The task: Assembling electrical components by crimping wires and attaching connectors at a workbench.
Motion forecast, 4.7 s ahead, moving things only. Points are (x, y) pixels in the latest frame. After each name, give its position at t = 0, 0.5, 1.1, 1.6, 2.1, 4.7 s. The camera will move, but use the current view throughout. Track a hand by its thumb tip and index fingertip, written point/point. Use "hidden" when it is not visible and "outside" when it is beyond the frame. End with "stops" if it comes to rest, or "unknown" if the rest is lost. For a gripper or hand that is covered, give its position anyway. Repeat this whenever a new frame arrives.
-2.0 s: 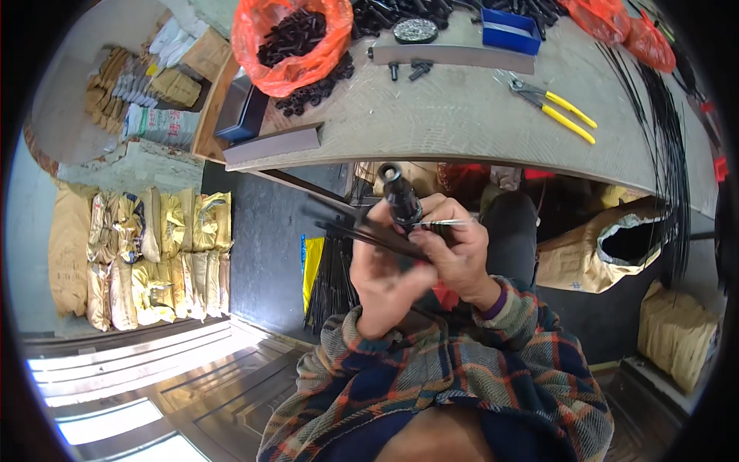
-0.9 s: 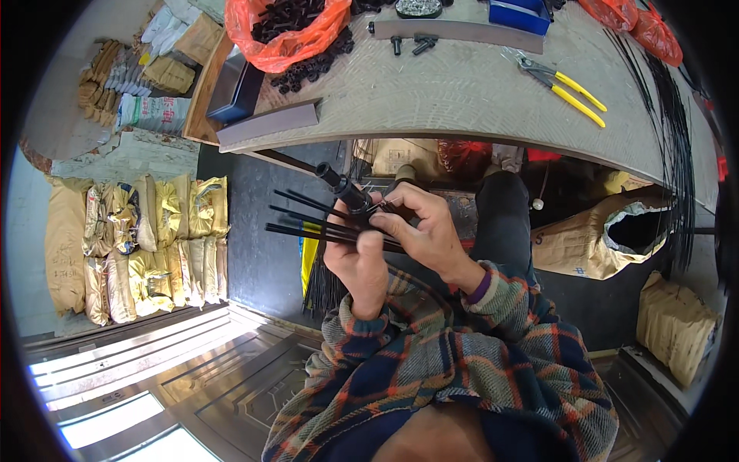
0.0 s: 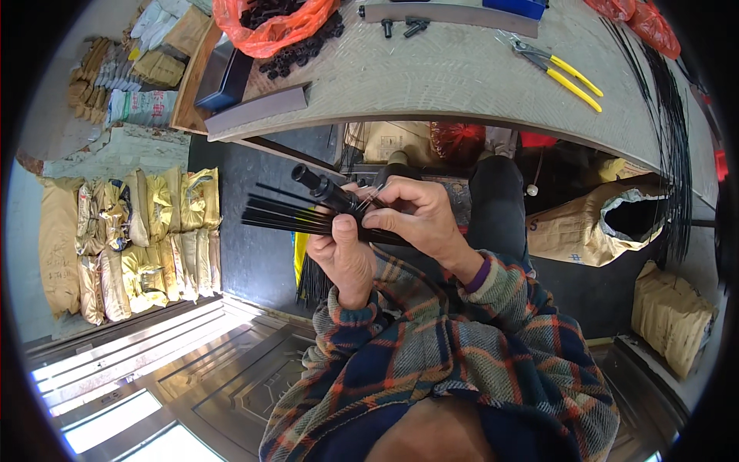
black umbrella rib bundle with runner and tie wires: (338, 214) (338, 218) (342, 219) (341, 223) (335, 234) (414, 270)
yellow-handled pliers: (555, 69) (555, 69) (555, 69) (555, 69) (555, 69) (500, 268)
left hand: (339, 220)/(342, 190) (334, 227)/(348, 198) (347, 224)/(344, 200) (341, 237)/(358, 207) (347, 247)/(364, 216) (440, 287)/(446, 218)
right hand: (364, 226)/(373, 216) (366, 238)/(375, 220) (374, 233)/(381, 218) (376, 232)/(381, 220) (367, 246)/(382, 227) (531, 271)/(508, 245)

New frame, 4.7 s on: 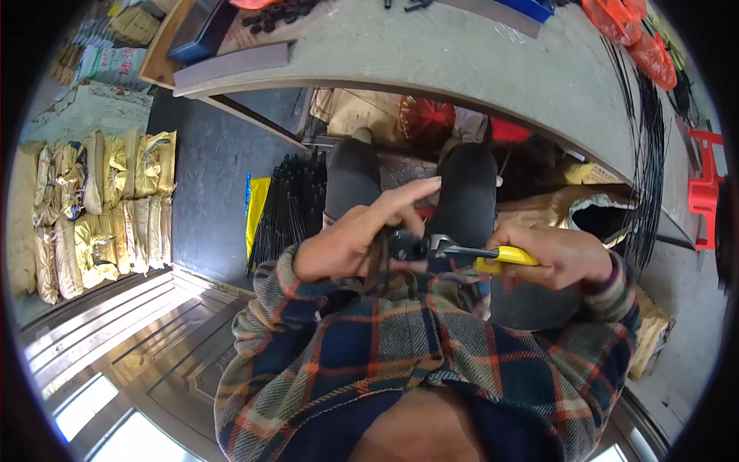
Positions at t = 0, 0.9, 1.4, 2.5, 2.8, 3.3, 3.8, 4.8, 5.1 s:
black umbrella rib bundle with runner and tie wires: (395, 247) (408, 260) (396, 230) (330, 219) (332, 204) (338, 247) (330, 233) (373, 171) (330, 151)
yellow-handled pliers: (483, 254) (483, 278) (473, 225) (448, 192) (448, 184) (461, 243) (454, 245) (435, 234) (392, 207)
left hand: (419, 268)/(436, 197) (422, 293)/(455, 241) (431, 261)/(438, 207) (371, 203)/(342, 129) (376, 195)/(342, 122) (380, 280)/(402, 190) (379, 273)/(404, 217) (337, 164)/(408, 168) (297, 151)/(375, 153)
right hand: (509, 260)/(491, 232) (510, 302)/(482, 284) (496, 239)/(483, 210) (449, 176)/(442, 155) (465, 179)/(453, 148) (475, 288)/(450, 249) (473, 277)/(452, 249) (469, 255)/(458, 270) (408, 235)/(398, 224)

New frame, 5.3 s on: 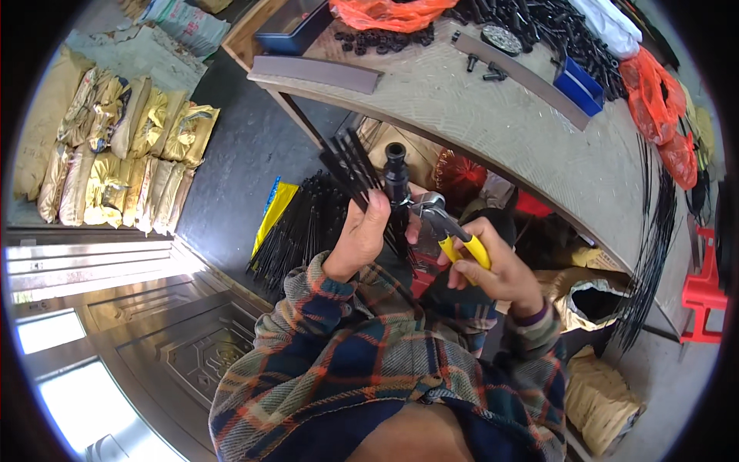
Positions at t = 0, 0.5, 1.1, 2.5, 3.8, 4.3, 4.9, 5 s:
black umbrella rib bundle with runner and tie wires: (388, 194) (390, 189) (427, 193) (434, 244) (391, 218) (418, 224) (418, 237) (415, 234)
yellow-handled pliers: (455, 241) (457, 233) (520, 32) (531, 238) (481, 236) (501, 240) (491, 251) (486, 249)
left hand: (373, 189)/(422, 198) (385, 190)/(431, 203) (428, 191)/(450, 189) (427, 256)/(461, 236) (386, 223)/(427, 217) (416, 234)/(442, 226) (428, 246)/(446, 223) (424, 240)/(447, 221)
right hand: (461, 260)/(464, 239) (454, 255)/(455, 210) (519, 48)/(534, 53) (467, 243)/(478, 234) (479, 244)/(477, 229) (524, 243)/(511, 211) (514, 261)/(507, 238) (509, 262)/(501, 241)

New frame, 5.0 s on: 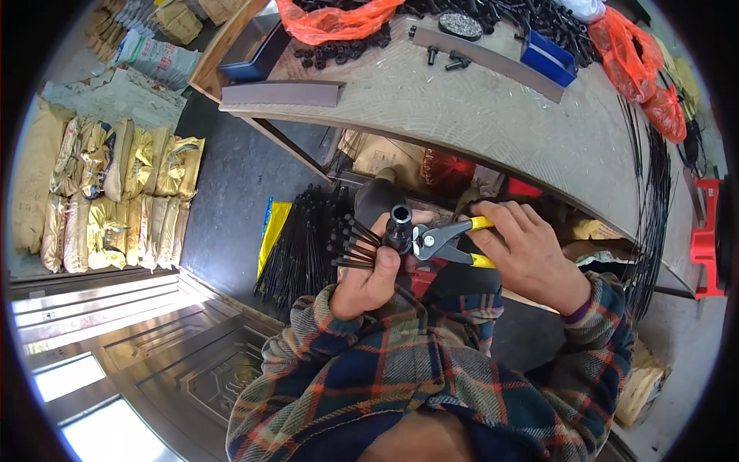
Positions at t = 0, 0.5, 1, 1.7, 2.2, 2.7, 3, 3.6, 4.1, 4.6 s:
black umbrella rib bundle with runner and tie wires: (389, 239) (400, 252) (386, 206) (516, 221) (453, 223) (425, 234) (399, 190) (422, 191) (509, 197) (521, 197)
yellow-handled pliers: (469, 241) (499, 269) (512, 180) (544, 130) stops
black notched plastic hub: hidden hidden hidden hidden hidden hidden hidden (427, 84) (526, 175) (538, 180)
left hand: (394, 245)/(423, 220) (392, 265)/(427, 258) (390, 220)/(409, 197) (384, 184)/(412, 193) (456, 225)/(448, 195) (432, 249)/(433, 234) (418, 209)/(418, 193) (440, 205)/(438, 178) (523, 214)/(525, 184) (533, 212)/(532, 189)
right hand: (495, 251)/(482, 231) (523, 290)/(508, 280) (511, 206)/(520, 184) (556, 233)/(554, 227) (423, 238)/(425, 210) (434, 249)/(444, 235) (404, 70)/(406, 66) (438, 88)/(427, 63) (546, 178)/(540, 167) (549, 187)/(552, 178)

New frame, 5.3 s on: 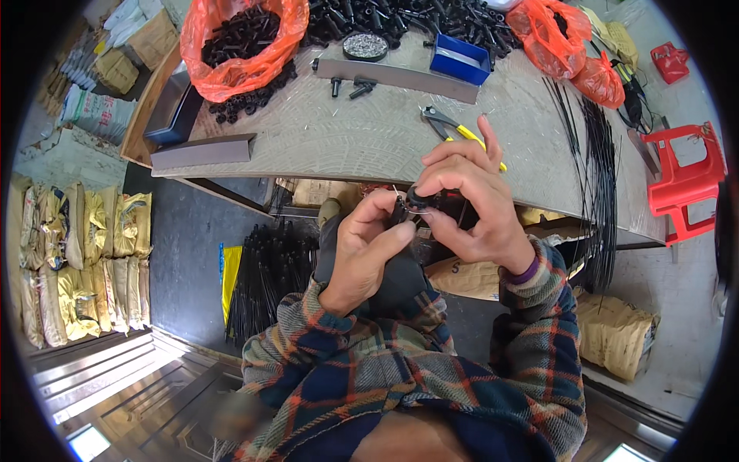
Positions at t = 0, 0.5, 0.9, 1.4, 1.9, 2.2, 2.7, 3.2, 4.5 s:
black umbrella rib bundle with runner and tie wires: (402, 213) (392, 221) (381, 229) (341, 277) (328, 306) (323, 292) (327, 275) (327, 304) (340, 285)
black notched plastic hub: (420, 200) (409, 214) (394, 221) (353, 268) (343, 305) (336, 287) (327, 267) (307, 301) (336, 279)
left hand: (413, 227)/(410, 203) (402, 237)/(394, 201) (390, 243)/(387, 210) (346, 279)/(346, 255) (334, 314)/(342, 293) (332, 298)/(330, 280) (331, 272)/(315, 237) (331, 310)/(319, 279) (334, 297)/(356, 268)
right hand: (426, 214)/(427, 197) (419, 221)/(417, 209) (414, 233)/(412, 197) (355, 287)/(373, 270) (357, 319)/(360, 295) (340, 297)/(349, 273) (339, 273)/(343, 253) (334, 292)/(321, 280) (354, 286)/(360, 261)

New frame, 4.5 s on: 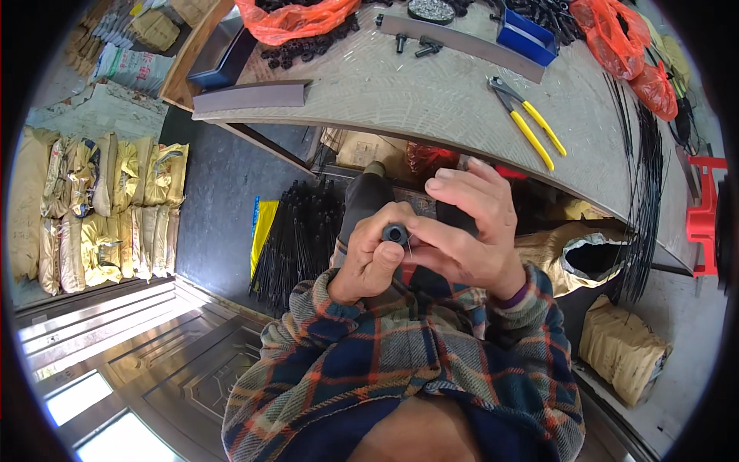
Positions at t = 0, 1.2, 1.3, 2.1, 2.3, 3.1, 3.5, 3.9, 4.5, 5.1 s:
black umbrella rib bundle with runner and tie wires: (398, 241) (384, 228) (382, 228) (405, 265) (409, 261) (432, 279) (420, 257) (407, 237) (397, 229) (371, 198)
yellow-handled pliers: (524, 115) (474, 201) (473, 203) (469, 262) (473, 243) (492, 295) (475, 255) (457, 235) (464, 12) outside
black notched plastic hub: (395, 234) (379, 220) (377, 220) (395, 261) (398, 257) (423, 274) (413, 253) (399, 232) (395, 222) (370, 194)
left hand: (395, 252)/(414, 227) (368, 239)/(400, 221) (367, 238)/(399, 220) (421, 309)/(433, 250) (434, 293)/(433, 232) (433, 327)/(464, 262) (438, 295)/(440, 233) (396, 246)/(419, 207) (389, 228)/(420, 208) (359, 193)/(396, 186)
right hand: (413, 245)/(428, 217) (498, 177)/(470, 153) (498, 177)/(468, 153) (496, 298)/(489, 249) (501, 251)/(490, 226) (506, 314)/(489, 293) (483, 268)/(485, 245) (461, 248)/(469, 230) (456, 33)/(459, 29) (442, 5)/(449, 2)

